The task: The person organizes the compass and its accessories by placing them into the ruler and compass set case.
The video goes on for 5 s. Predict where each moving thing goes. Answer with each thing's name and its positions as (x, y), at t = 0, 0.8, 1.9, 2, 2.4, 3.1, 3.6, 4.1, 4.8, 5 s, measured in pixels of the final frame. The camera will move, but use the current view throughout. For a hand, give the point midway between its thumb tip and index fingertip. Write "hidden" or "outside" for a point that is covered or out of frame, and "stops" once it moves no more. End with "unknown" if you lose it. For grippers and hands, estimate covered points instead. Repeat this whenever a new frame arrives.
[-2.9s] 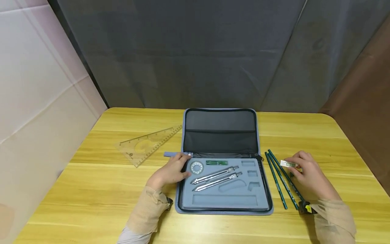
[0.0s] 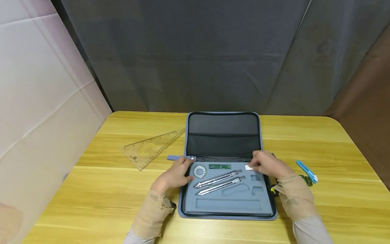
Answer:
blue utility knife: (307, 171) (307, 171) (307, 171) (307, 171) (307, 171) (306, 171) (306, 171) (306, 167) (287, 165) (282, 165)
right hand: (241, 167) (241, 167) (275, 159) (280, 159) (292, 163) (293, 170) (293, 169) (294, 166) (276, 164) (271, 163)

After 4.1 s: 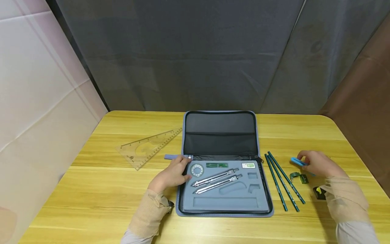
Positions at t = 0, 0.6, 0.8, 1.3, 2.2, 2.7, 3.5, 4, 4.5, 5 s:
blue utility knife: (301, 164) (283, 162) (279, 162) (266, 164) (238, 181) (234, 183) (231, 188) stops
right hand: (289, 164) (272, 161) (268, 161) (256, 164) (229, 180) (226, 182) (221, 186) stops

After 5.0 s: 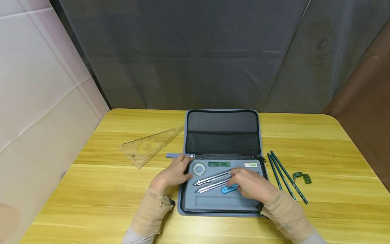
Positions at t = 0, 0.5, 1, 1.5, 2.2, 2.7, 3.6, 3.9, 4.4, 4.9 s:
green angled compass attachment: (297, 175) (297, 175) (297, 175) (297, 175) (297, 175) (297, 175) (297, 173) (298, 174) (289, 172) (282, 172)
right hand: (224, 185) (227, 185) (235, 178) (251, 175) (278, 172) (283, 174) (285, 174) (285, 173) (277, 172) (271, 172)

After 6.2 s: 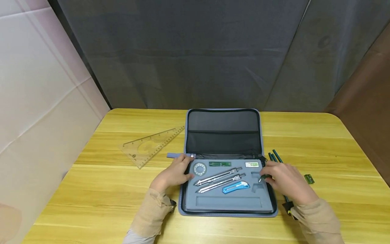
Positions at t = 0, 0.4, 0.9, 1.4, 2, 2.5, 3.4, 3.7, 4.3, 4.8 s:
green angled compass attachment: (264, 177) (264, 179) (262, 181) (260, 183) (257, 186) stops
right hand: (254, 177) (253, 179) (251, 180) (250, 182) (249, 185) (248, 185) (248, 185) (248, 186) (250, 187) (259, 181)

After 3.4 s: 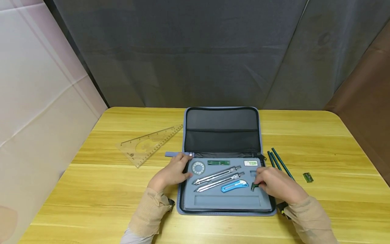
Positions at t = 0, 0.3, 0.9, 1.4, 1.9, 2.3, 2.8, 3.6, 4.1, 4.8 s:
green pencil sharpener: (308, 177) (308, 177) (308, 177) (308, 177) (308, 177) (308, 177) (307, 175) (308, 175) (308, 175) (298, 169)
right hand: (247, 184) (247, 185) (248, 186) (258, 180) (276, 169) (286, 170) (293, 174) (295, 176) (295, 176) (283, 169)

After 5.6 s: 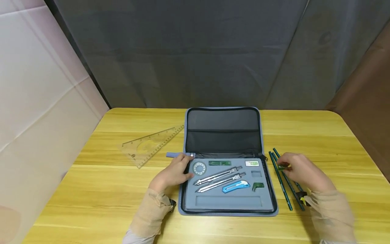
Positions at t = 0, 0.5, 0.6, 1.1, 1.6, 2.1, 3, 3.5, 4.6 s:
green pencil sharpener: (283, 167) (272, 168) (271, 168) (262, 169) (257, 172) stops
right hand: (270, 167) (260, 168) (259, 168) (253, 170) (248, 173) (246, 173) (245, 172) (245, 173) (250, 170)

